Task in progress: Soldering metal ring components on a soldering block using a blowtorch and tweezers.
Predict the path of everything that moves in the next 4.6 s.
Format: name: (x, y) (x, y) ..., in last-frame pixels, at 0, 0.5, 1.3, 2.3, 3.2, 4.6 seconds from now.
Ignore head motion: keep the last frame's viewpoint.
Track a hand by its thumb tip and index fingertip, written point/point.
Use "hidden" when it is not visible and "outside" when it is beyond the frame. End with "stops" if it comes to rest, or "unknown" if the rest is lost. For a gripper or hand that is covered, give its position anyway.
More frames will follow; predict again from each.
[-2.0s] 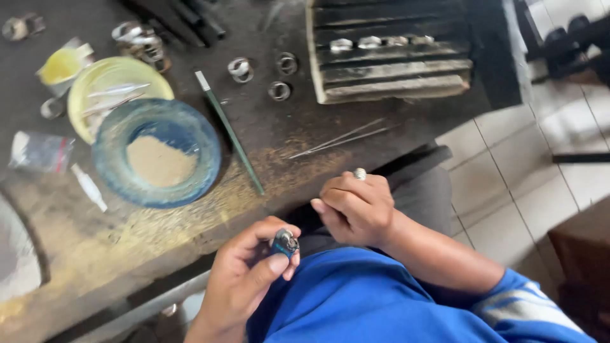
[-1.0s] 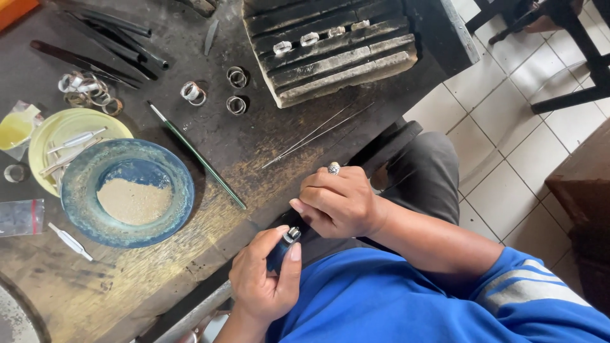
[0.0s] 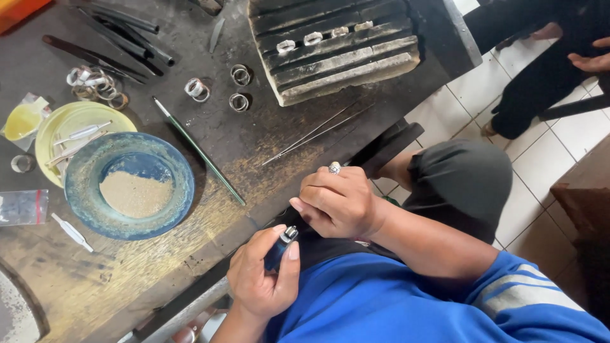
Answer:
blue lighter: (281, 246) (277, 247) (277, 249) (270, 247) (266, 252) (325, 226)
left hand: (292, 246)/(277, 229) (288, 247)/(272, 228) (288, 244)/(272, 231) (281, 239)/(265, 226) (279, 245)/(265, 229) (339, 230)/(339, 214)
right hand: (294, 199)/(305, 196) (294, 197)/(305, 194) (521, 90)/(547, 74) (400, 107)/(395, 118) (376, 128)/(378, 127) (398, 180)/(400, 173)

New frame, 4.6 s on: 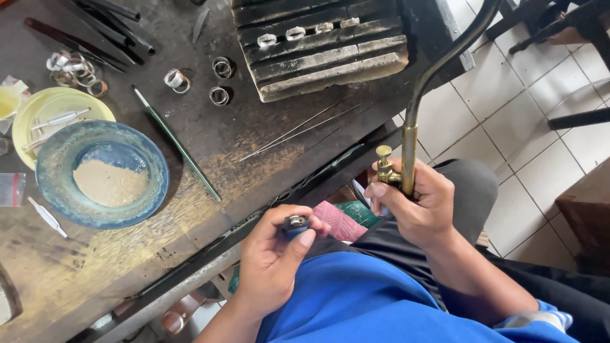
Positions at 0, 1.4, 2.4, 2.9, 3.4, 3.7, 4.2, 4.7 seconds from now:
blue lighter: (294, 227) (306, 220) (246, 151) (257, 145) (256, 151) (281, 169) (251, 148) (271, 164)
curved blowtorch with brass handle: (411, 119) (334, 172) (354, 169) (352, 167) (352, 166) (363, 162) (351, 172) (360, 166)
left hand: (308, 232)/(309, 216) (347, 225)/(346, 206) (190, 119)/(276, 137) (235, 121)/(289, 134) (199, 113)/(289, 138) (254, 140)/(307, 159) (195, 122)/(266, 136) (233, 139)/(301, 145)
right hand: (375, 184)/(378, 178) (350, 243)/(344, 232) (353, 213)/(362, 202) (353, 213)/(362, 202) (354, 212)/(362, 201) (359, 205)/(364, 197) (354, 210)/(360, 192) (357, 202)/(361, 187)

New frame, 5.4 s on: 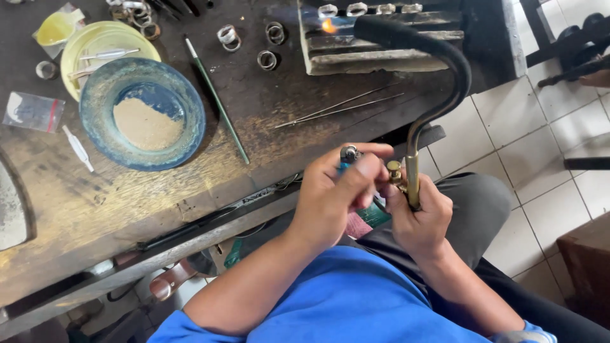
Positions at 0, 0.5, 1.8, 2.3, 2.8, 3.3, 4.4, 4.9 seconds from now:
blue lighter: (347, 162) (382, 160) (406, 151) (430, 151) (437, 160) (437, 171) (308, 199) (306, 200)
curved blowtorch with brass handle: (413, 143) (428, 128) (456, 117) (480, 126) (498, 135) (513, 125) (510, 119) (520, 121)
left hand: (371, 158)/(390, 153) (411, 168)/(415, 144) (444, 150)/(437, 146) (472, 155)/(463, 160) (475, 164)/(479, 167) (477, 173)/(467, 154) (338, 187)/(335, 172) (338, 189)/(335, 173)
right hand: (392, 185)/(394, 179) (402, 175)/(403, 174) (438, 170)/(438, 161) (462, 180)/(456, 185) (473, 179)/(469, 167) (491, 174)/(494, 151) (487, 152)/(491, 159) (500, 156)/(506, 162)

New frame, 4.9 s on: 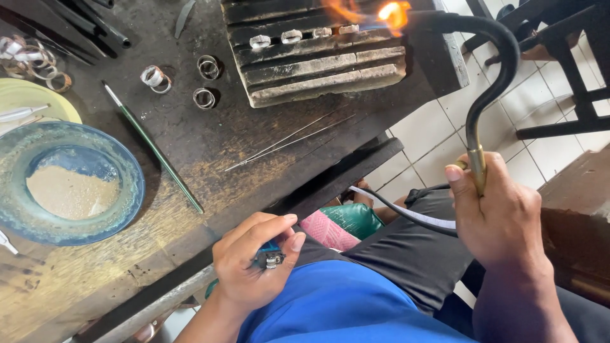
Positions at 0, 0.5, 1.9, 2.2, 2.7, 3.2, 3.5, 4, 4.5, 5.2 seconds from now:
blue lighter: (269, 254) (268, 255) (268, 254) (270, 254) (270, 254) (272, 255) (273, 255) (270, 256) (270, 255) (227, 289)
curved blowtorch with brass handle: (472, 132) (466, 135) (470, 136) (475, 139) (461, 141) (472, 144) (465, 146) (472, 142) (459, 142) (468, 144)
left hand: (301, 235)/(295, 219) (300, 235)/(296, 219) (300, 235)/(296, 219) (300, 235)/(296, 219) (301, 234)/(298, 219) (301, 234)/(298, 220) (302, 236)/(299, 221) (300, 236)/(298, 222) (301, 237)/(298, 222) (260, 285)/(254, 251)
right hand: (457, 170)/(464, 172) (452, 178)/(464, 173) (456, 177)/(462, 177) (461, 177)/(462, 177) (451, 180)/(457, 180) (459, 184)/(464, 185) (455, 186)/(462, 182) (460, 183)/(465, 180) (450, 183)/(457, 181) (455, 183)/(457, 181)

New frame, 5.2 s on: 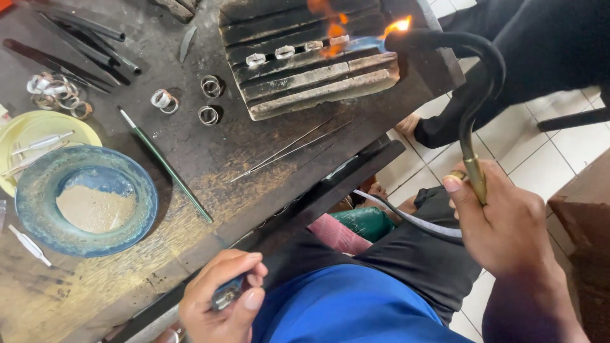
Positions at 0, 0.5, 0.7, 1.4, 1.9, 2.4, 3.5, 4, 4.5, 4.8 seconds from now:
blue lighter: (229, 292) (118, 300) (127, 288) (105, 297) stops
curved blowtorch with brass handle: (465, 142) (470, 141) (465, 139) (486, 127) (468, 127) (470, 128) (496, 123) (491, 133) (492, 144) (481, 142)
left hand: (260, 287)/(256, 256) (142, 272)/(110, 278) (147, 264)/(118, 269) (215, 273)/(194, 256) (392, 244)/(392, 236) (359, 207)/(353, 225) (334, 191)/(342, 196) (349, 204)/(359, 205) (340, 209)/(352, 206) (346, 197)/(352, 202)
right hand: (455, 182)/(457, 179) (460, 183)/(462, 180) (458, 183)/(464, 185) (471, 169)/(473, 167) (461, 168)/(466, 165) (462, 168)/(472, 167) (507, 163)/(515, 159) (483, 180)/(497, 184) (481, 189)/(482, 191) (476, 188)/(480, 190)

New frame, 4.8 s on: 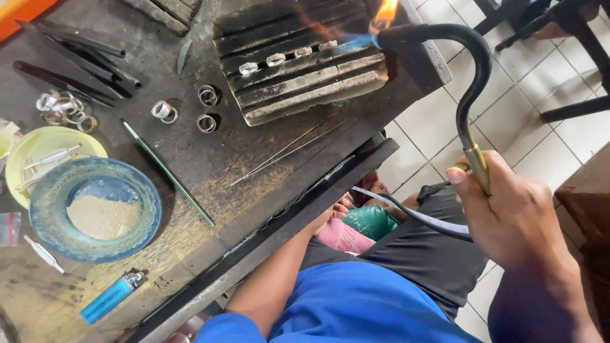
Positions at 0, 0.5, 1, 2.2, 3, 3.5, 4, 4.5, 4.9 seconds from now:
curved blowtorch with brass handle: (463, 131) (466, 129) (461, 125) (452, 137) (446, 134) (472, 130) (470, 125) (477, 144) (470, 122)
left hand: (343, 194)/(349, 198) (340, 198)/(347, 204) (338, 196)/(347, 204) (340, 202)/(346, 204) (340, 199)/(346, 206) (339, 201)/(347, 204) (347, 270)/(354, 256) (220, 265)/(209, 251) (229, 187)/(228, 177)
right hand: (460, 176)/(465, 178) (466, 174)/(482, 170) (460, 169)/(473, 169) (450, 179)/(455, 182) (456, 178)/(472, 167) (466, 174)/(469, 176) (454, 165)/(453, 165) (454, 150)/(453, 151) (465, 165)/(466, 165)

